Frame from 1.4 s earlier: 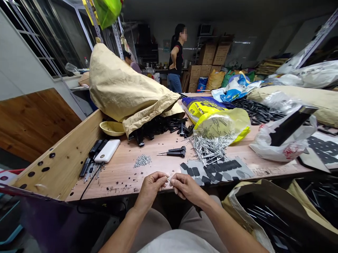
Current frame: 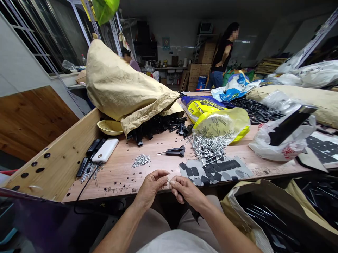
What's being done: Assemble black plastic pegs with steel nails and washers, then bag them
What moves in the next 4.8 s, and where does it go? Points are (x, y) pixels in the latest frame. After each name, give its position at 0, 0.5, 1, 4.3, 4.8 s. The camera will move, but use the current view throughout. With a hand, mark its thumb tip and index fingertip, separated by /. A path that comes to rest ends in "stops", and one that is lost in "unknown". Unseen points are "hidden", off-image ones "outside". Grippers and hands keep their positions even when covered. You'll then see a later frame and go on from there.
black plastic peg with nail: (176, 186) (176, 182) (247, 167) hidden hidden
black plastic peg with nail: (173, 154) (173, 154) (173, 154) (173, 154) (168, 160)
left hand: (169, 178)/(169, 177) (169, 171)/(169, 175) (162, 168)/(159, 161) (81, 146)/(110, 140) (146, 167)/(149, 165)
right hand: (171, 180)/(173, 189) (172, 177)/(173, 185) (238, 161)/(237, 163) (180, 147)/(176, 143) (163, 160)/(164, 158)

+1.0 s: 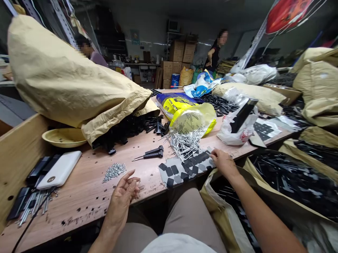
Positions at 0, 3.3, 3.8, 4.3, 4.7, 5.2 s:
black plastic peg with nail: (151, 156) (151, 156) (146, 165) (143, 172) (149, 186) (152, 192)
left hand: (138, 180)/(134, 171) outside/(20, 178) (119, 181)/(124, 177) (126, 176)/(127, 179) (135, 183)/(135, 184) (141, 189)/(140, 191)
right hand: (210, 154)/(210, 156) (154, 153)/(150, 148) (141, 167)/(142, 165) (141, 172)/(141, 173) (146, 187)/(144, 188) (150, 193)/(147, 194)

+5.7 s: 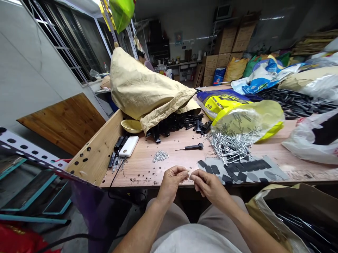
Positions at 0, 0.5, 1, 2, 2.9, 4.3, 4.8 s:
black plastic peg with nail: (195, 179) (197, 182) (205, 172) (206, 172) (202, 173) (199, 186) (192, 192)
left hand: (189, 172)/(188, 174) (193, 174)/(190, 175) (173, 157)/(176, 153) (169, 155)/(170, 157) (187, 160)/(186, 162) (192, 178)/(190, 180) (186, 184)/(185, 186)
right hand: (192, 177)/(191, 183) (192, 179)/(192, 184) (201, 168)/(202, 173) (203, 167)/(203, 171) (200, 171)/(198, 173) (196, 184)/(194, 189) (189, 189)/(191, 197)

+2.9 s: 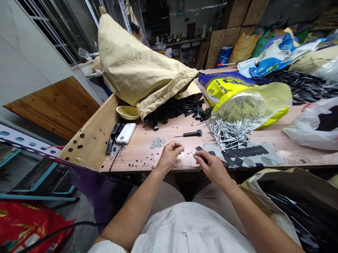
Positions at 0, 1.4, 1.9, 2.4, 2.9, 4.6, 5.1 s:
black plastic peg with nail: (199, 158) (194, 170) (189, 175) (191, 175) (201, 171) hidden hidden
left hand: (184, 146)/(183, 148) (188, 163)/(186, 165) (182, 169)/(181, 170) (182, 167)/(182, 160) (194, 164)/(193, 162) (161, 144)/(164, 143) (164, 145)/(165, 147)
right hand: (196, 157)/(194, 158) (192, 168)/(190, 173) (185, 173)/(186, 180) (187, 173)/(188, 181) (196, 167)/(195, 174) (243, 162)/(242, 161) (180, 136)/(180, 137)

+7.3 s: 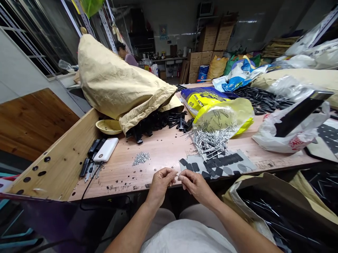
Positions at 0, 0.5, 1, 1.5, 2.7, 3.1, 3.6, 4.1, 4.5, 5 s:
black plastic peg with nail: (184, 178) (251, 165) hidden hidden hidden hidden hidden hidden hidden hidden
bunch of black plastic pegs: hidden hidden hidden hidden (173, 133) (171, 137) (176, 140) (174, 141) (176, 143) (178, 140)
left hand: (177, 171)/(178, 175) (172, 173)/(169, 162) (168, 173)/(166, 164) (168, 159)/(167, 154) (165, 149)/(162, 140) (165, 150)/(160, 138) (166, 151)/(162, 140) (168, 154)/(169, 143) (171, 149)/(167, 141) (170, 146)/(165, 139)
right hand: (179, 175)/(182, 184) (242, 160)/(242, 162) (185, 181)/(188, 185) (259, 185)/(258, 183) (164, 139)/(164, 130) (166, 116)/(170, 110) (163, 131)/(164, 123) (178, 152)/(178, 147) (186, 142)/(180, 141) (186, 137)/(188, 137)

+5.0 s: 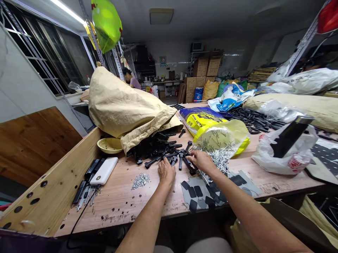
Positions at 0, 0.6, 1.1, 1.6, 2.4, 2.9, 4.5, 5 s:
bunch of black plastic pegs: (181, 161) (168, 158) (169, 168) (171, 172) (165, 170) (175, 177) (180, 185) hidden
left hand: (172, 167)/(167, 159) (165, 164)/(162, 159) (174, 172)/(169, 162) (179, 176)/(175, 165) (173, 173)/(169, 166) (180, 180)/(177, 169) (186, 190)/(185, 181) unknown
right hand: (188, 158)/(189, 157) (177, 163)/(177, 159) (173, 173)/(170, 166) (180, 168)/(179, 155) (183, 166)/(183, 158) (182, 169)/(180, 170) (210, 174)/(207, 175) (204, 168)/(199, 166)

